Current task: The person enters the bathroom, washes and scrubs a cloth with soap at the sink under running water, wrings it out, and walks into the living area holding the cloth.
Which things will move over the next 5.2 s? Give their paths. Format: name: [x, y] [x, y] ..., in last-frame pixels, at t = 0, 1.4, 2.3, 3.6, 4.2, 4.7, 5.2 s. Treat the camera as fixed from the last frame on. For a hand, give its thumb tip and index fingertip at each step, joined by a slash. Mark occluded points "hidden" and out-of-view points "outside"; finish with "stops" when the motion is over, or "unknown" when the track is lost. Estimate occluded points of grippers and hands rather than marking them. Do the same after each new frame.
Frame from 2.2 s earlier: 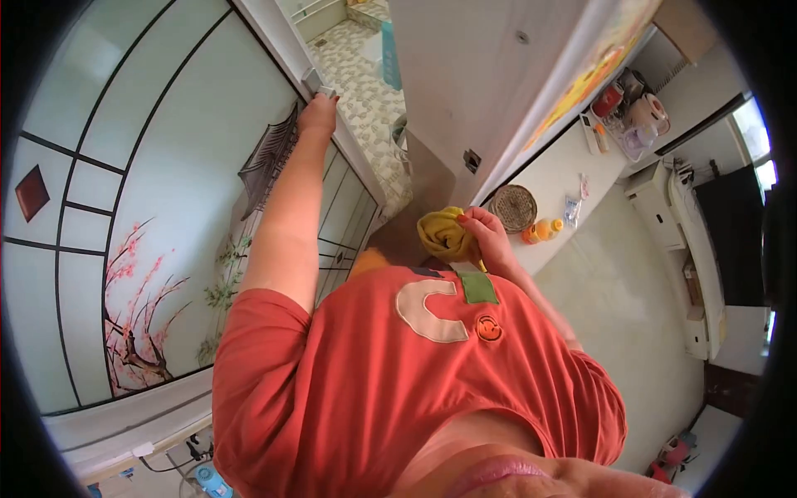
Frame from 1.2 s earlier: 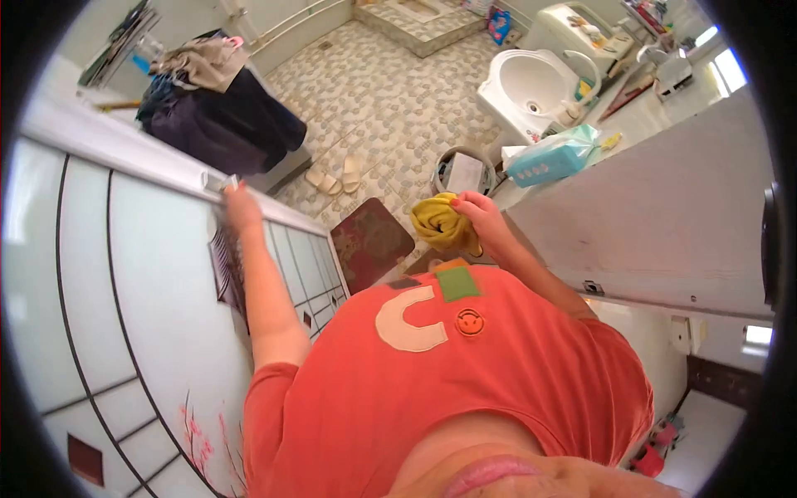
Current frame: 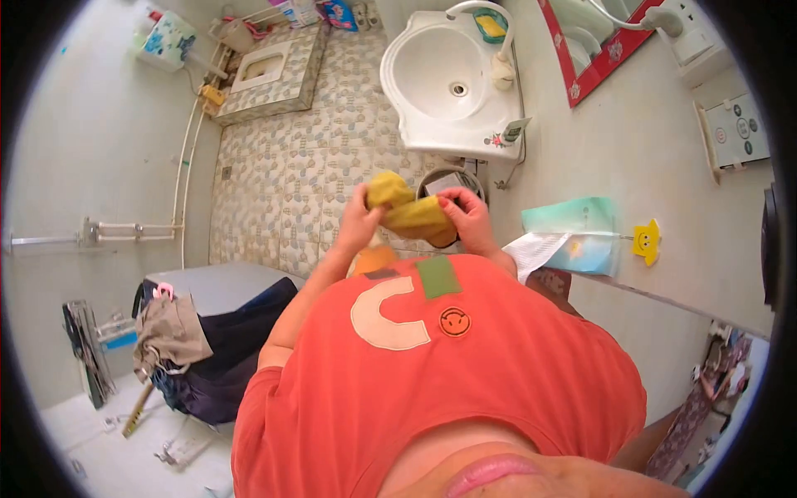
yellow cloth with dark trim: [411, 212] [439, 59] [437, 76] [443, 79] [436, 48] [448, 78] [437, 75]
left hand: [387, 204]/[379, 188] [401, 53]/[406, 57] [430, 47]/[434, 48] [443, 58]/[446, 61] [440, 39]/[446, 38] [433, 62]/[433, 68] [439, 61]/[443, 70]
right hand: [443, 200]/[441, 198] [497, 72]/[501, 69] [451, 90]/[458, 90] [456, 88]/[459, 92] [442, 53]/[444, 53] [455, 87]/[455, 85] [454, 76]/[451, 72]

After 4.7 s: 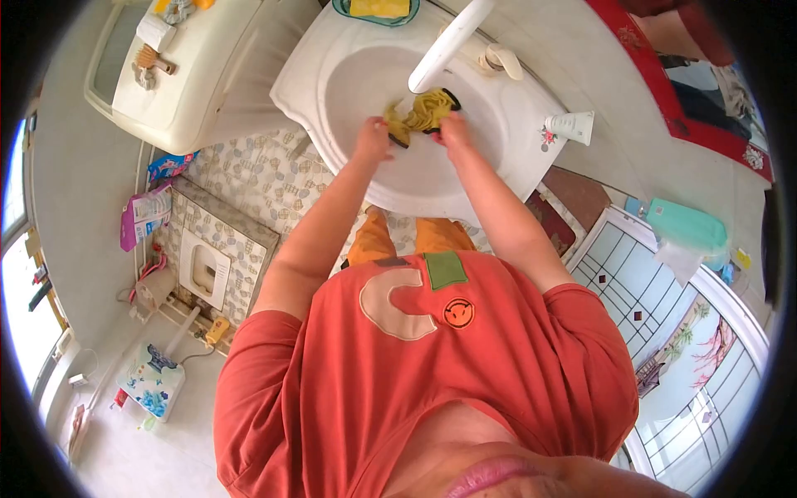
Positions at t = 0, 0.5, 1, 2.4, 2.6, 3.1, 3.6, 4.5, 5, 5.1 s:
yellow cloth with dark trim: [420, 115] [422, 135] [409, 125] [360, 129] [351, 122] [378, 123] [396, 122] [430, 133] [431, 127] [433, 123]
yellow soap bar: [379, 6] [379, 6] [379, 6] [379, 6] [379, 6] [379, 6] [379, 6] [393, 5] outside [348, 3]
left hand: [387, 122]/[386, 121] [405, 120]/[416, 120] [403, 111]/[423, 108] [333, 120]/[315, 97] [302, 114]/[290, 94] [340, 122]/[333, 107] [345, 43]/[350, 33] [372, 6]/[374, 5] outside [345, 16]/[339, 16]
right hand: [439, 117]/[432, 111] [439, 115]/[424, 111] [400, 143]/[398, 117] [404, 139]/[401, 133] [417, 135]/[401, 123] [393, 106]/[373, 100] [423, 106]/[392, 98] [453, 115]/[422, 107] [450, 114]/[421, 99] [463, 107]/[432, 89]

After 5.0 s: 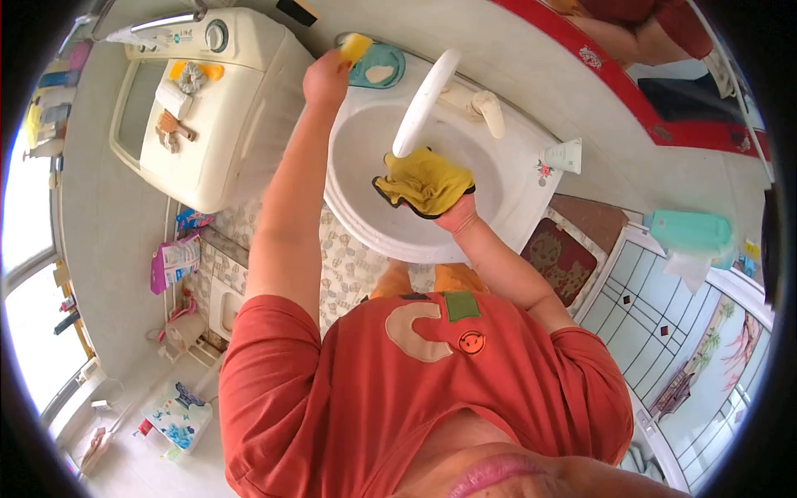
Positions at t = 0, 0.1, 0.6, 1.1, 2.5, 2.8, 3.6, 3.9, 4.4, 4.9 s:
yellow cloth with dark trim: [426, 182] [426, 179] [395, 187] [377, 193] [394, 180] [410, 191] [401, 197] [403, 200] [409, 192] [420, 170]
yellow soap bar: [355, 49] [339, 73] [397, 174] hidden hidden hidden hidden hidden [381, 193] [385, 182]
left hand: [346, 64]/[340, 62] [337, 86]/[333, 86] [373, 217]/[369, 202] [332, 184]/[357, 164] [383, 172]/[378, 158] [392, 177]/[385, 162] [381, 167]/[381, 159] [377, 165]/[383, 164] [345, 175]/[375, 160] [364, 177]/[369, 166]
right hand: [440, 168]/[415, 156] [451, 160]/[422, 147] [416, 158]/[390, 158] [382, 190]/[385, 171] [404, 190]/[413, 167] [415, 171]/[414, 165] [411, 183]/[408, 178] [419, 181]/[409, 175] [421, 179]/[404, 170] [438, 162]/[417, 148]

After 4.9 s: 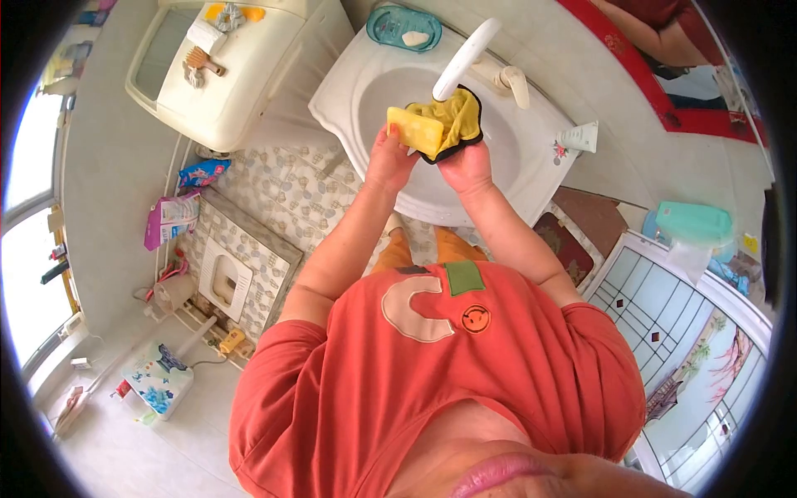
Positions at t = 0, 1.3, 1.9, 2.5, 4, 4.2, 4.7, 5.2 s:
yellow cloth with dark trim: [451, 122] [426, 142] [433, 130] [441, 140] [435, 131] [425, 129] [444, 141] [439, 139]
yellow soap bar: [415, 129] [406, 33] stops
left hand: [393, 124]/[397, 117] [409, 126]/[427, 124] [432, 136]/[444, 131] [443, 150]/[447, 129] [395, 112]/[411, 115] [408, 122]/[430, 117] [427, 114]/[436, 116] [418, 115]/[431, 114]
right hand: [469, 116]/[450, 101] [448, 150]/[441, 136] [456, 109]/[424, 108] [488, 117]/[470, 109] [437, 118]/[434, 114] [412, 137]/[422, 140] [447, 108]/[450, 115] [418, 119]/[421, 124]

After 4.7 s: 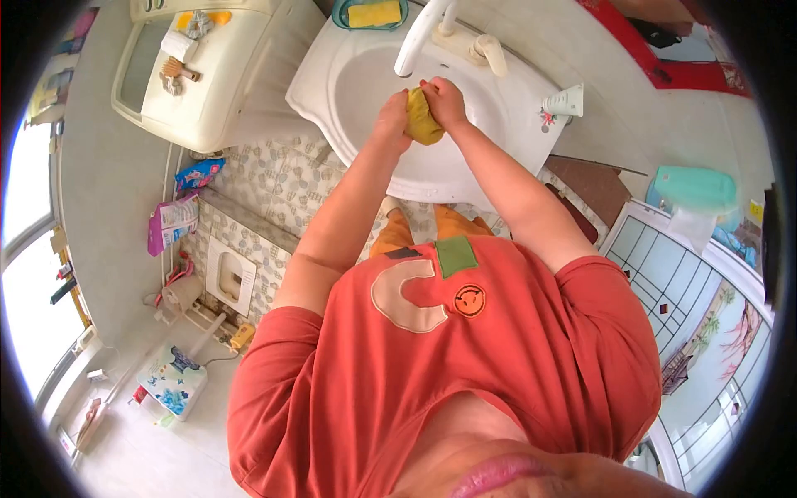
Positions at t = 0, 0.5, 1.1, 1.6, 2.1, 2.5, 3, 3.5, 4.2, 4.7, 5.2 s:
yellow cloth with dark trim: [422, 117] [418, 115] [412, 113] [415, 112] [419, 112] [412, 125] [415, 109] [402, 127] [407, 108] [412, 94] [417, 113]
left hand: [401, 91]/[412, 93] [393, 94]/[407, 91] [385, 94]/[398, 94] [399, 97]/[414, 95] [395, 91]/[409, 96] [400, 101]/[412, 105] [383, 85]/[391, 92] [399, 100]/[416, 98] [381, 98]/[387, 95] [400, 95]/[417, 94] [386, 89]/[404, 89]
right hand: [422, 84]/[427, 91] [390, 97]/[394, 102] [418, 87]/[417, 94] [414, 81]/[420, 91] [422, 87]/[415, 97] [414, 87]/[420, 103] [438, 98]/[423, 102] [399, 98]/[407, 104] [423, 92]/[418, 93] [415, 87]/[418, 100] [430, 85]/[425, 81]

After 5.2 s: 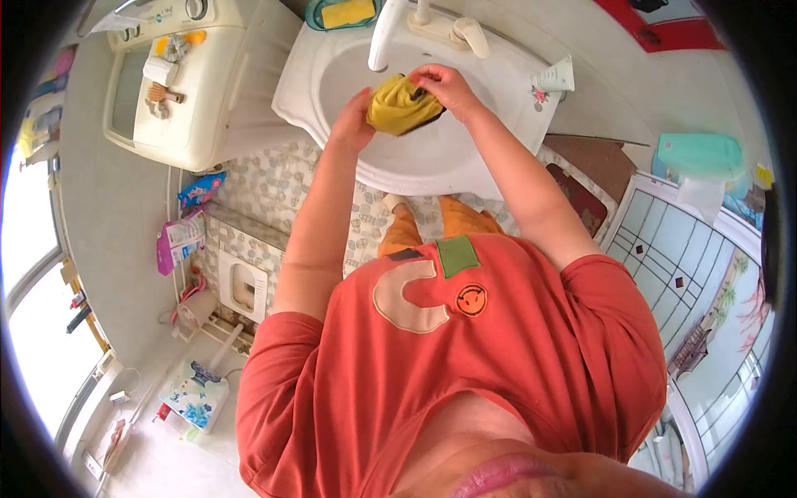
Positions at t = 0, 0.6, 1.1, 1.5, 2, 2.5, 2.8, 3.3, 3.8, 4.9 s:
left hand: [368, 86]/[386, 83] [386, 95]/[401, 92] [352, 102]/[367, 98] [393, 98]/[407, 94] [351, 94]/[363, 88] [385, 89]/[396, 91] [387, 95]/[386, 93] [380, 105]/[366, 100] [400, 126]/[397, 107] [393, 87]/[407, 87]
right hand: [411, 76]/[407, 72] [379, 106]/[388, 110] [407, 79]/[403, 79] [408, 86]/[416, 84] [407, 99]/[410, 76] [437, 69]/[445, 62] [465, 55]/[462, 43] [401, 101]/[399, 89] [426, 128]/[420, 116] [392, 98]/[391, 84]

